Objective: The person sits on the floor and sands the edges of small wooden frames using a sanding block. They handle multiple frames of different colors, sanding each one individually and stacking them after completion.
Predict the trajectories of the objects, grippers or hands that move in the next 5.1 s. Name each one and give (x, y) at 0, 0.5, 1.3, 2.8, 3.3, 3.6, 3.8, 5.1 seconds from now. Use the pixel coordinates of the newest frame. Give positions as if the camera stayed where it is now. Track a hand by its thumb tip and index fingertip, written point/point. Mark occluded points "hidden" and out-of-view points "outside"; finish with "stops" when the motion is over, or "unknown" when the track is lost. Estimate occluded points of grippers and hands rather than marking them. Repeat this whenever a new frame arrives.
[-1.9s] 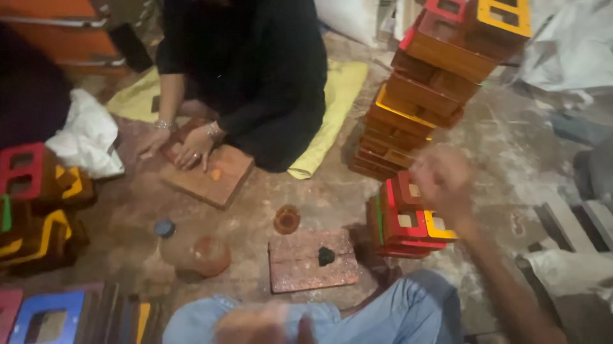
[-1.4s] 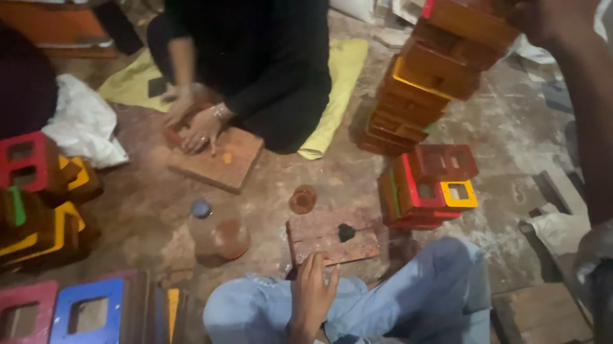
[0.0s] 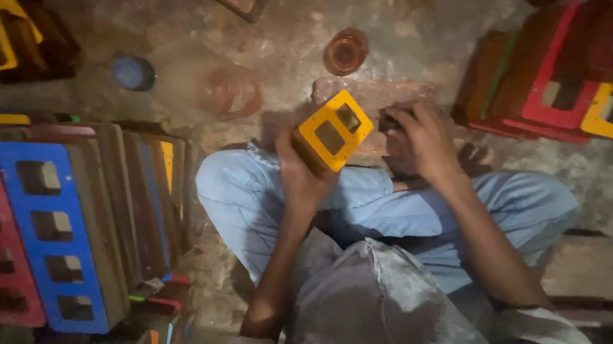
small dark sanding pad: (390, 120) (393, 112) (352, 167) (328, 131) (389, 144) (360, 133) (348, 113) (324, 130)
yellow two-hole wooden frame: (335, 130) (346, 134) (356, 133) (353, 138) (356, 137) stops
left hand: (338, 157)/(290, 125) (347, 162)/(306, 131) (352, 162)/(315, 129) (353, 164)/(312, 131) (352, 159)/(318, 128) (351, 157)/(318, 128) (350, 158)/(317, 129) (354, 161)/(319, 126)
right hand: (395, 134)/(390, 111) (405, 125)/(407, 109) (386, 170)/(368, 158) (354, 146)/(340, 130) (410, 155)/(394, 138) (382, 144)/(365, 126) (370, 122)/(352, 108) (345, 146)/(332, 135)

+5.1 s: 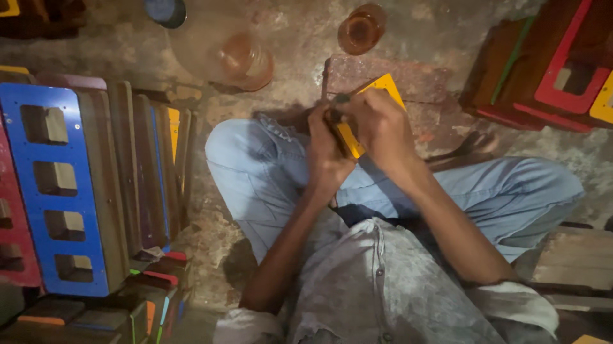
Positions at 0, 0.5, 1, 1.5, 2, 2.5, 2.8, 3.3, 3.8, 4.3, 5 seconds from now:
small dark sanding pad: (337, 105) (333, 117) (361, 88) (386, 80) (364, 144) (363, 86) (403, 104) (364, 97) (420, 121) (383, 135) (381, 120)
yellow two-hole wooden frame: (368, 115) (369, 114) (364, 116) (368, 113) (369, 112) (368, 116) (369, 113) (365, 112) (371, 102) (374, 96) (601, 120)
left hand: (363, 141)/(330, 104) (361, 132)/(330, 102) (361, 139)/(329, 105) (359, 138)/(330, 105) (359, 138)/(329, 103) (362, 139)/(332, 103) (362, 135)/(330, 102) (361, 139)/(329, 104) (365, 125)/(337, 104) (355, 125)/(332, 93) (529, 137)/(562, 70)
right hand: (358, 123)/(345, 109) (362, 132)/(347, 117) (377, 100)/(362, 79) (402, 86)/(394, 72) (387, 160)/(371, 142) (376, 96)/(366, 79) (417, 109)/(408, 96) (384, 107)/(368, 88) (429, 126)/(430, 112) (386, 139)/(384, 135) (381, 125)/(378, 117)

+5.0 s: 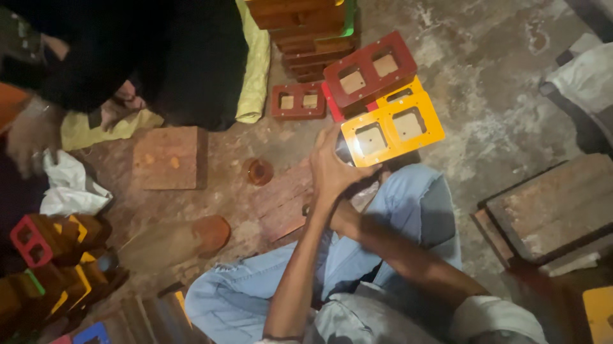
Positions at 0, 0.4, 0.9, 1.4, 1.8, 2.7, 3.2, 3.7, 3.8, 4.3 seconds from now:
small dark sanding pad: (307, 209) (303, 211) hidden hidden hidden (299, 221) (302, 218) (325, 211) (328, 182) (327, 184)
yellow two-hole wooden frame: (392, 130) (386, 112) (384, 107) stops
maroon two-hole wooden frame: (299, 100) (299, 100) (299, 100) (299, 100) (299, 100) (301, 103) (305, 109) (284, 165) (291, 197) (292, 210)
left hand: (376, 164)/(347, 123) (373, 146)/(337, 109) (377, 146)/(330, 101) (362, 112)/(386, 58) (360, 107)/(373, 85) (282, 117)/(277, 85) (290, 127)/(283, 98) (284, 191)/(257, 166) (298, 229)/(264, 208) (303, 234)/(271, 217)
right hand: (310, 212)/(305, 209) (308, 213)/(305, 209) (305, 212)/(308, 209) (300, 203)/(297, 187) (301, 208)/(298, 197) (313, 221)/(302, 217) (314, 227)/(303, 221) (335, 207)/(326, 200) (336, 183)/(329, 175) (340, 186)/(326, 178)

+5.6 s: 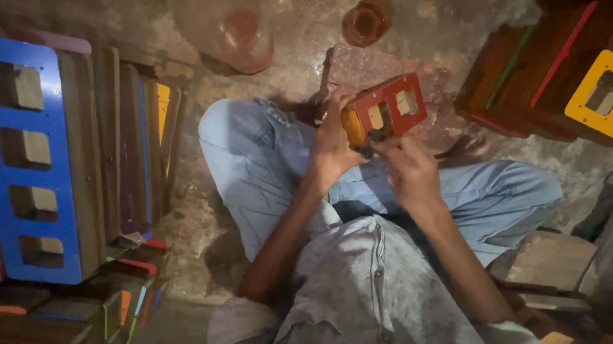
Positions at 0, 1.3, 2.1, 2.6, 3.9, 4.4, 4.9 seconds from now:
small dark sanding pad: (374, 140) (398, 91) (381, 96) (400, 129) (368, 134) (422, 134) (398, 128)
maroon two-hole wooden frame: (389, 109) (383, 113) (380, 111) (385, 111) (384, 108) (384, 107) (438, 72)
left hand: (377, 155)/(344, 87) (372, 146)/(345, 96) (367, 146)/(346, 98) (371, 148)/(346, 99) (364, 151)/(336, 90) (367, 141)/(358, 99) (415, 124)/(388, 65)
right hand: (393, 158)/(380, 142) (407, 101)/(400, 79) (398, 102)/(389, 83) (416, 147)/(405, 127) (378, 157)/(369, 139) (435, 137)/(430, 124) (410, 130)/(404, 119)

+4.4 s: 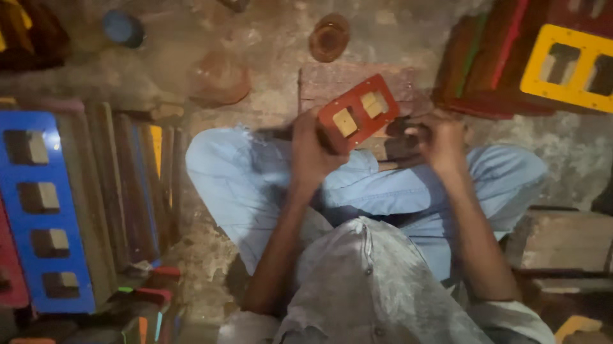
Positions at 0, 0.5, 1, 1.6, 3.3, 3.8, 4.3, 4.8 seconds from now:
small dark sanding pad: (406, 132) (381, 130) (373, 124) (363, 122) (378, 115) (373, 110) (378, 107) (420, 103)
maroon two-hole wooden frame: (358, 113) (401, 72) outside outside outside stops
left hand: (348, 147)/(330, 109) (383, 124)/(346, 75) (612, 103)/(586, 33) (537, 120)/outside (501, 26)/outside unknown
right hand: (420, 132)/(412, 121) (393, 130)/(385, 121) (378, 124)/(376, 115) (367, 123)/(365, 110) (383, 117)/(378, 109) (379, 111)/(376, 104) (385, 110)/(383, 100) (428, 104)/(431, 94)

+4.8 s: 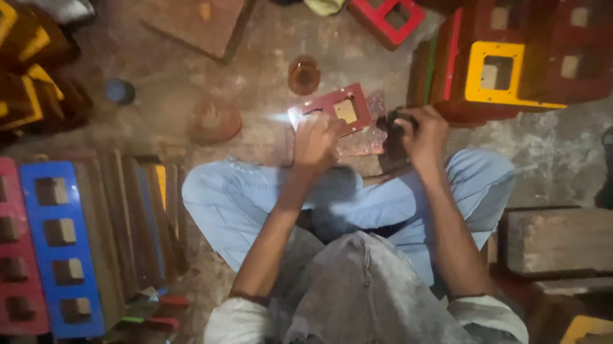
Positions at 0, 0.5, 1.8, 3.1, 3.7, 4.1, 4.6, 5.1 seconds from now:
small dark sanding pad: (394, 120) (383, 120) (364, 125) (304, 134) (338, 104) (320, 111) (361, 138) (314, 110)
maroon two-hole wooden frame: (330, 113) (339, 118) (327, 131) (316, 133) (323, 135) (322, 139) (328, 133) (324, 139)
left hand: (335, 135)/(342, 120) (331, 161)/(313, 141) (326, 159)/(293, 132) (325, 150)/(289, 125) (328, 154)/(297, 132) (328, 155)/(289, 132) (328, 157)/(300, 136) (327, 156)/(297, 134)
right hand: (401, 120)/(401, 111) (393, 123)/(394, 112) (374, 138)/(360, 127) (320, 135)/(308, 126) (345, 117)/(331, 102) (335, 123)/(322, 113) (378, 145)/(364, 133) (332, 116)/(316, 108)

